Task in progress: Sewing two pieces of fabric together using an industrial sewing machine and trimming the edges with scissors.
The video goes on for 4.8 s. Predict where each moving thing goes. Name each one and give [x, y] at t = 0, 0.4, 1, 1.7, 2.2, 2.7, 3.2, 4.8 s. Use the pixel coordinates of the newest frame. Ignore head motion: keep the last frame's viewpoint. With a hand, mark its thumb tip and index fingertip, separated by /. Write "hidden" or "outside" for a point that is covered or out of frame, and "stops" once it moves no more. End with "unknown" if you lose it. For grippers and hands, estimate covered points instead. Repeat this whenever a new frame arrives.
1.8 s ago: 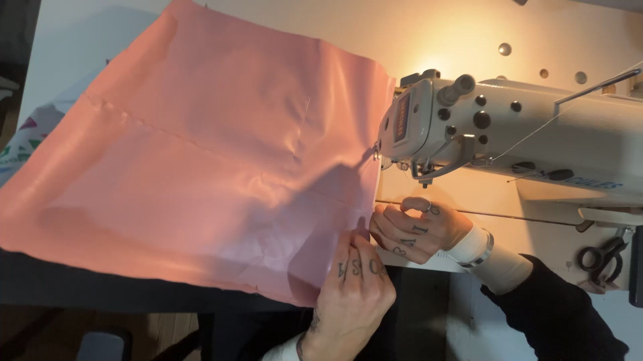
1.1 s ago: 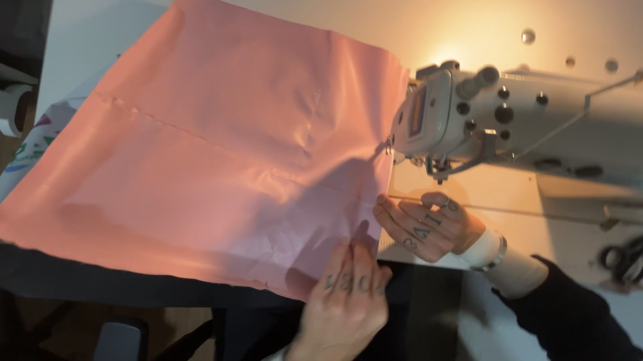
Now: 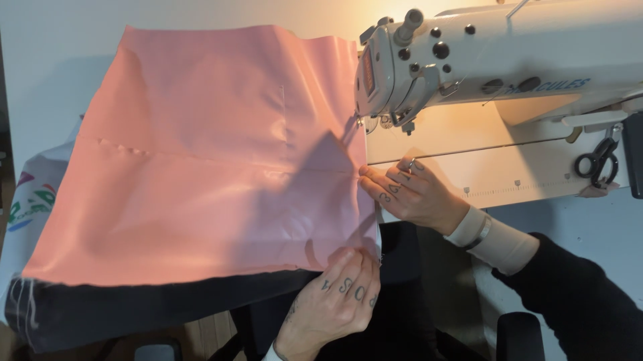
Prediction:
pink, black and printed white fabric piece: [211, 165] [211, 158] [214, 157] [231, 148] [222, 174] [281, 152] [277, 166] [250, 114]
left hand: [365, 283]/[366, 256] [368, 273]/[373, 248] [327, 285]/[351, 267] unknown
right hand: [379, 181]/[364, 175] [378, 178]/[361, 167] [370, 160]/[353, 156] [367, 172]/[349, 159] [364, 184]/[348, 173] [364, 170]/[347, 154] [365, 165]/[351, 149] [379, 164]/[364, 147]

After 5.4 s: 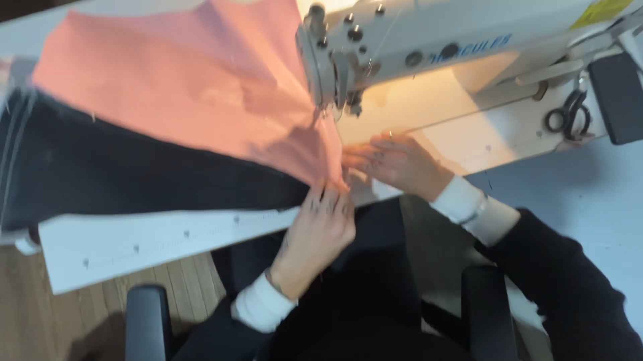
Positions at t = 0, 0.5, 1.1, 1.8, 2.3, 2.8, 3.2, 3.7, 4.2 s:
pink, black and printed white fabric piece: [181, 105] [193, 111] [195, 107] [195, 97] [194, 96] [208, 107] [229, 104] [212, 116] [206, 115]
left hand: [344, 217]/[343, 194] [339, 223]/[342, 201] [338, 213]/[344, 200] [343, 206]/[347, 192] [343, 208]/[344, 201] [343, 213]/[345, 194] [349, 216]/[349, 205] [348, 204]/[348, 197] [343, 199]/[345, 186]
right hand: [364, 170]/[345, 160] [368, 170]/[350, 172] [352, 178]/[346, 171] [347, 179]/[358, 198] [363, 198]/[348, 185] [359, 125]/[361, 116] [337, 65]/[340, 49] [302, 28]/[310, 19] [304, 23]/[308, 16]

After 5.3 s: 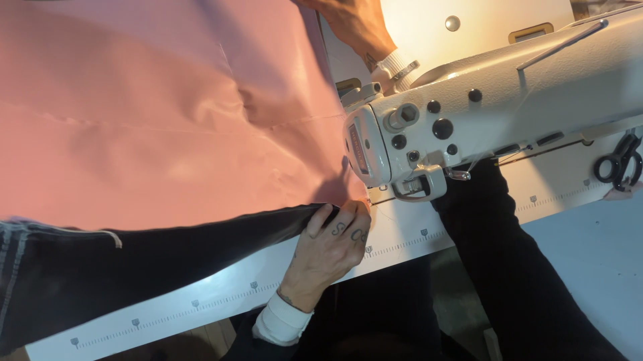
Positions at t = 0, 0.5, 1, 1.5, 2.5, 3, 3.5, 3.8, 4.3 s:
pink, black and printed white fabric piece: [166, 130] [174, 122] [179, 121] [182, 116] [168, 97] [170, 110] [171, 114] [174, 106] [168, 114]
left hand: [356, 229]/[360, 216] [356, 220]/[359, 203] [356, 209]/[362, 190] [356, 208]/[362, 192] [352, 195]/[356, 182] [346, 197]/[352, 178] [347, 204]/[353, 184] [347, 203]/[351, 184] [342, 202]/[346, 181]
right hand: [310, 32]/[314, 27] [337, 64]/[340, 60] unknown

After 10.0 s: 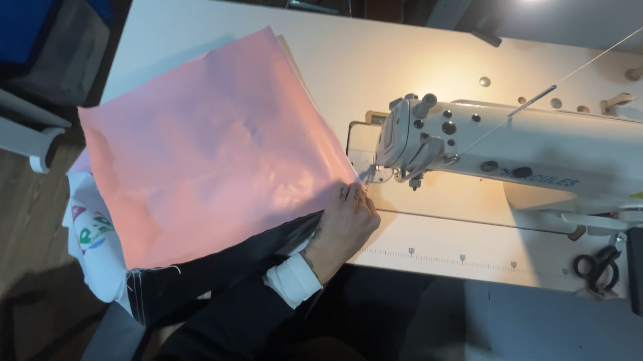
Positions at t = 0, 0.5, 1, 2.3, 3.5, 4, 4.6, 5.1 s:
pink, black and printed white fabric piece: [216, 165] [174, 145] [134, 146] [136, 113] [179, 121] [179, 121] [179, 121] [115, 117]
black-handled scissors: [602, 263] [602, 263] [602, 263] [602, 263] [602, 263] hidden hidden [268, 246]
left hand: [361, 208]/[360, 190] [312, 220]/[317, 194] [286, 188]/[288, 174] [252, 203]/[264, 187] [267, 233]/[262, 223] [260, 235]/[259, 227] [226, 238]/[221, 223] [216, 196]/[226, 183]

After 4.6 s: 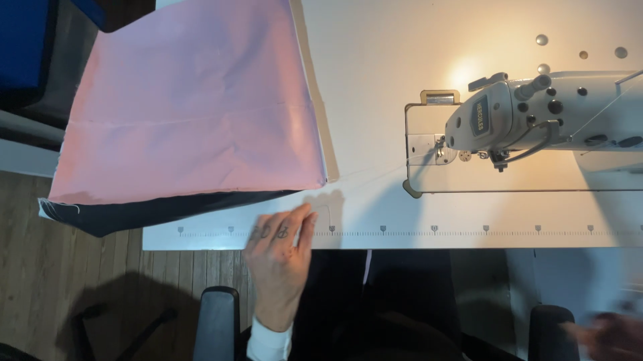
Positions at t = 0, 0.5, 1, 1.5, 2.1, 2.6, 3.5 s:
pink, black and printed white fabric piece: [191, 115] [196, 106] [196, 136] [212, 141] [263, 123] stops
black-handled scissors: hidden [356, 223] [379, 231] [428, 232] [423, 256] [313, 252] [223, 273]
left hand: [317, 218]/[311, 203] [301, 177]/[308, 164] [310, 184]/[317, 173] [328, 207]/[330, 207] [200, 262]/[176, 247] [188, 271]/[200, 263] [166, 282]/[180, 279]
right hand: [587, 323]/[569, 328] [358, 242]/[351, 264] [378, 256]/[376, 265] [464, 266]/[414, 267] [461, 293]/[428, 278] [321, 279]/[332, 272] [214, 300]/[229, 301]

